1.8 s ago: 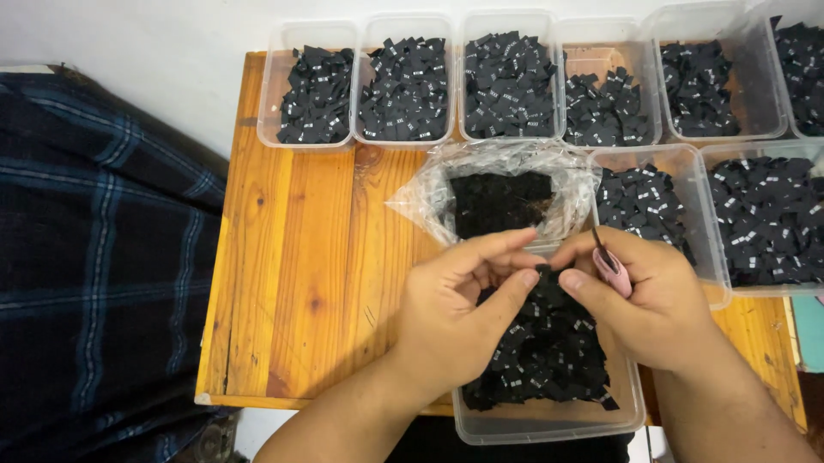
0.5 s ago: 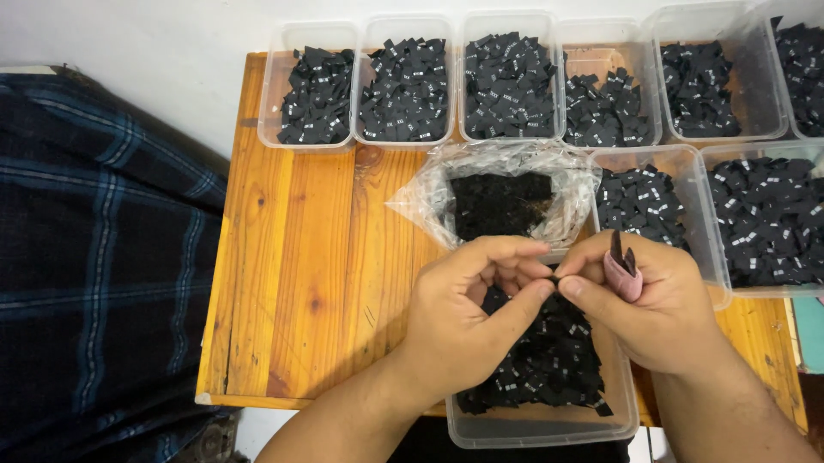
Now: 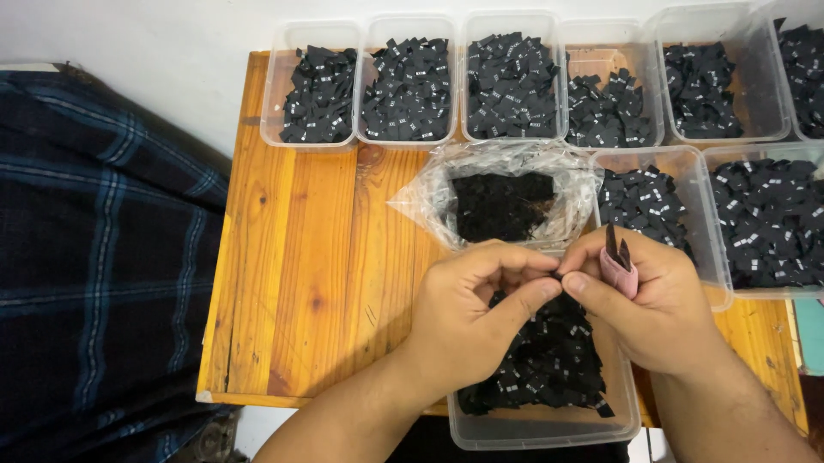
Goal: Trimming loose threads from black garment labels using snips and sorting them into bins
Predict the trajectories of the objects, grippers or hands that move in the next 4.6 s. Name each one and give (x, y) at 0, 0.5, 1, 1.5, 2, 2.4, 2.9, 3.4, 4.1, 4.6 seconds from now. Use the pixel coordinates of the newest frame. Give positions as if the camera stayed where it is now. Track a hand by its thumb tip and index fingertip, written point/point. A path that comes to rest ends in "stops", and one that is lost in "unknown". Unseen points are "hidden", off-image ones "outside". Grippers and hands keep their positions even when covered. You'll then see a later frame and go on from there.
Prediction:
pink-handled thread snips: (618, 266) (601, 272) (585, 294) (583, 297) (584, 298) (583, 297) (583, 293) stops
small black garment label: (556, 275) (541, 267) (537, 275) (542, 278) (544, 280) (546, 282) (544, 278) stops
left hand: (558, 284)/(557, 265) (534, 273)/(537, 267) (529, 280)/(536, 270) (532, 283)/(540, 273) (535, 284)/(541, 278) (535, 284)/(539, 278) (536, 281)/(541, 275) (530, 276)/(537, 267) (538, 278)/(542, 265) (539, 278)/(544, 265)
right hand: (568, 278)/(566, 274) (582, 290)/(558, 260) (571, 303)/(544, 263) (562, 312)/(539, 270) (562, 309)/(546, 280) (564, 304)/(545, 280) (566, 300)/(554, 295) (566, 296)/(544, 267) (564, 295)/(537, 265) (563, 295)/(537, 268)

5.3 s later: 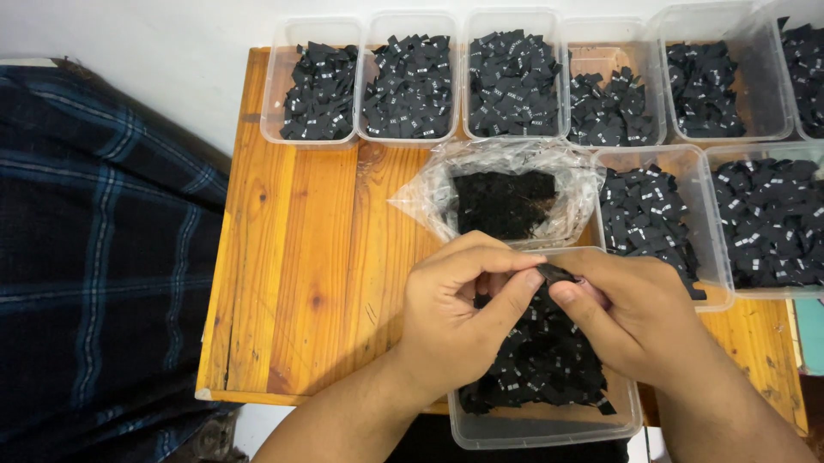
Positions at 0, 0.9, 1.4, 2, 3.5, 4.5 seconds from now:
pink-handled thread snips: (577, 280) (580, 278) (577, 277) (576, 276) (640, 269) outside
small black garment label: (541, 268) (540, 263) (540, 264) (538, 264) (574, 269) (785, 209)
right hand: (560, 288)/(539, 273) (563, 284)/(550, 278) (562, 284)/(543, 274) (560, 280)/(552, 287) (585, 277)/(585, 270) (795, 208)/(786, 213)

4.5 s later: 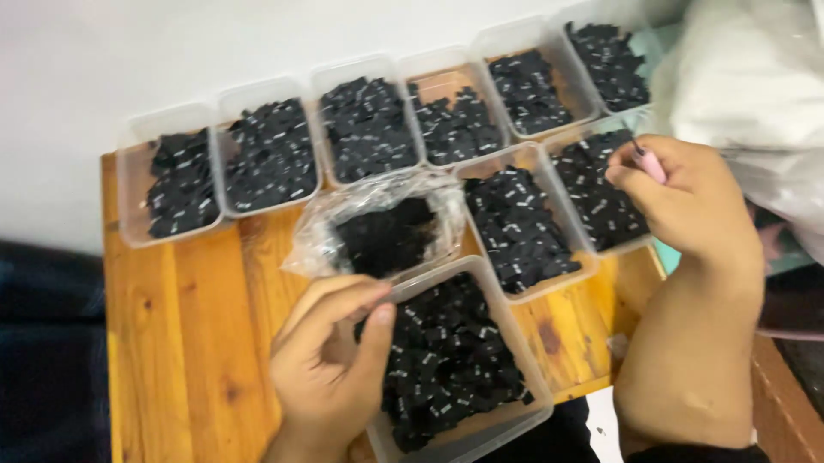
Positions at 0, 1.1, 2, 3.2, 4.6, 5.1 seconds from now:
pink-handled thread snips: (648, 162) (605, 165) (563, 187) (489, 293) (513, 272) (523, 265)
small black garment label: hidden hidden hidden (442, 306) (464, 295) (458, 289)
left hand: (385, 302)/(387, 289) (363, 333)/(380, 327) (372, 339)/(385, 334) (421, 333)/(416, 305) (447, 304)/(452, 277) (446, 300)/(436, 293)
right hand: (616, 172)/(612, 176) (574, 164)/(565, 136) (526, 189)/(513, 169) (452, 303)/(450, 301) (474, 293)/(460, 287) (482, 286)/(469, 271)

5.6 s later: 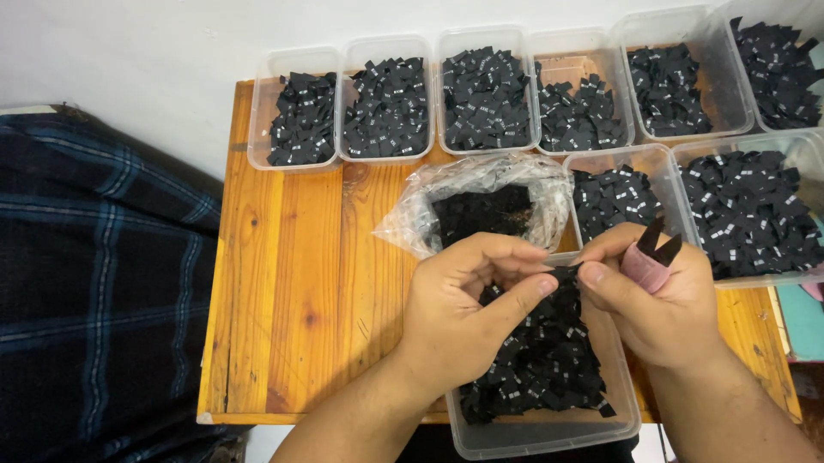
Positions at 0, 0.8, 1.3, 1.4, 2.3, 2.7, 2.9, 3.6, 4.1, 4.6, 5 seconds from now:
pink-handled thread snips: (648, 261) (639, 266) (637, 266) (634, 270) (599, 265) (584, 280) stops
small black garment label: (565, 273) (552, 269) (549, 271) (545, 269) (534, 262) stops
left hand: (552, 285)/(542, 257) (552, 276)/(554, 259) (563, 286)/(561, 257) (561, 280)/(559, 259) (530, 273)/(535, 257) (533, 270)/(537, 260) (534, 271)/(540, 258) (534, 273)/(540, 259) (538, 272)/(541, 259) (532, 266)/(531, 257) (532, 268)/(533, 264)
right hand: (587, 268)/(584, 267) (578, 268)/(574, 271) (579, 269)/(574, 270) (577, 270)/(574, 273) (595, 277)/(567, 241) (572, 288)/(555, 264) stops

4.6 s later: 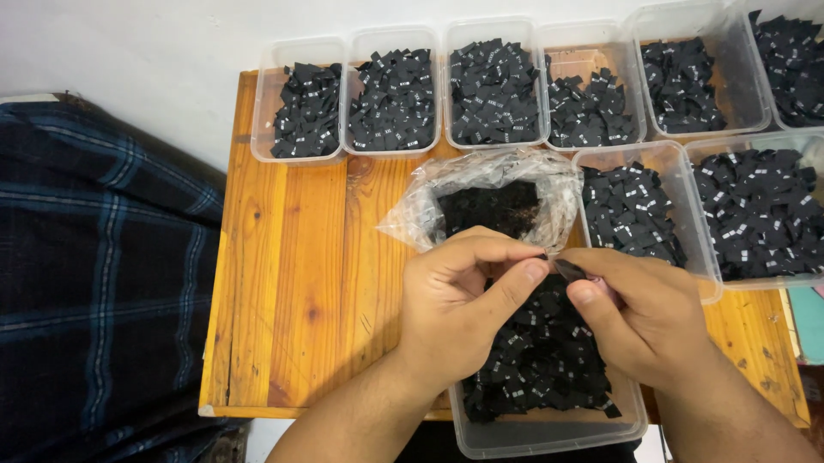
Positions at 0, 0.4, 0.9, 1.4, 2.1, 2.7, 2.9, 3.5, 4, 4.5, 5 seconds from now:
pink-handled thread snips: (590, 278) (588, 278) (588, 279) (590, 279) (625, 273) (641, 250) (654, 249) (622, 268) (633, 271) (634, 282) (632, 287)
small black garment label: (543, 257) (545, 260) (546, 262) (547, 262) (559, 269) (562, 252) (569, 256) (553, 265) (565, 275) (563, 270) (556, 267)
left hand: (540, 264)/(540, 255) (541, 266)/(542, 262) (544, 269)/(545, 265) (544, 269)/(545, 262) (551, 270)/(560, 252) (521, 243)/(528, 218) (552, 281)/(555, 254) (547, 278)/(542, 273) (562, 285)/(557, 279) (561, 276)/(555, 266) (561, 279)/(556, 264)
right hand: (579, 284)/(558, 265) (576, 283)/(556, 264) (576, 284)/(556, 262) (579, 282)/(557, 264) (573, 268)/(571, 267) (590, 246)/(587, 245) (598, 250)/(592, 252) (570, 263)/(568, 254) (578, 275)/(578, 266) (574, 281)/(578, 274) (575, 286)/(570, 265)

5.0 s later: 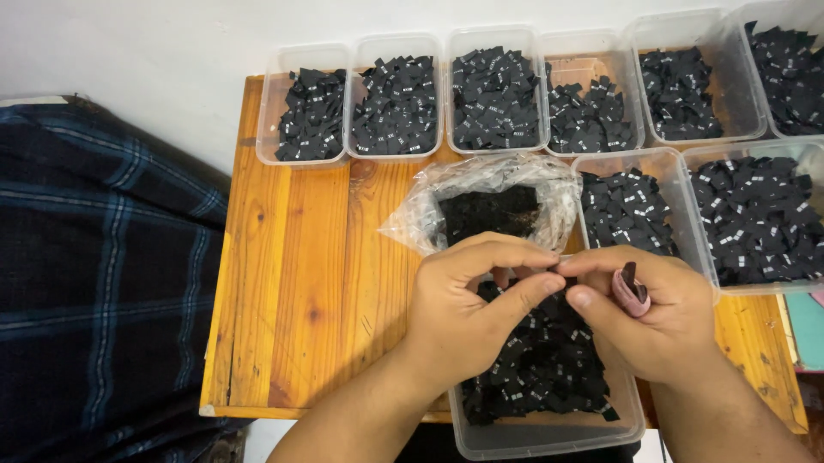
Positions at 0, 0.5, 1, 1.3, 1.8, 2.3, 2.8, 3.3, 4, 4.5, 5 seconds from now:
pink-handled thread snips: (630, 291) (590, 272) (586, 280) (586, 281) (586, 281) (587, 280) (588, 280) (586, 280) stops
small black garment label: (555, 269) (543, 263) stops
left hand: (560, 281)/(555, 266) (547, 272)/(542, 263) (542, 269)/(540, 262) (540, 267)/(538, 261) (540, 269)/(539, 262) (541, 267)/(540, 264) (541, 269)/(537, 263) stops
right hand: (574, 289)/(569, 268) (573, 284)/(564, 249) (571, 283)/(558, 259) (570, 285)/(556, 259) (570, 285)/(556, 256) (572, 281)/(553, 260) stops

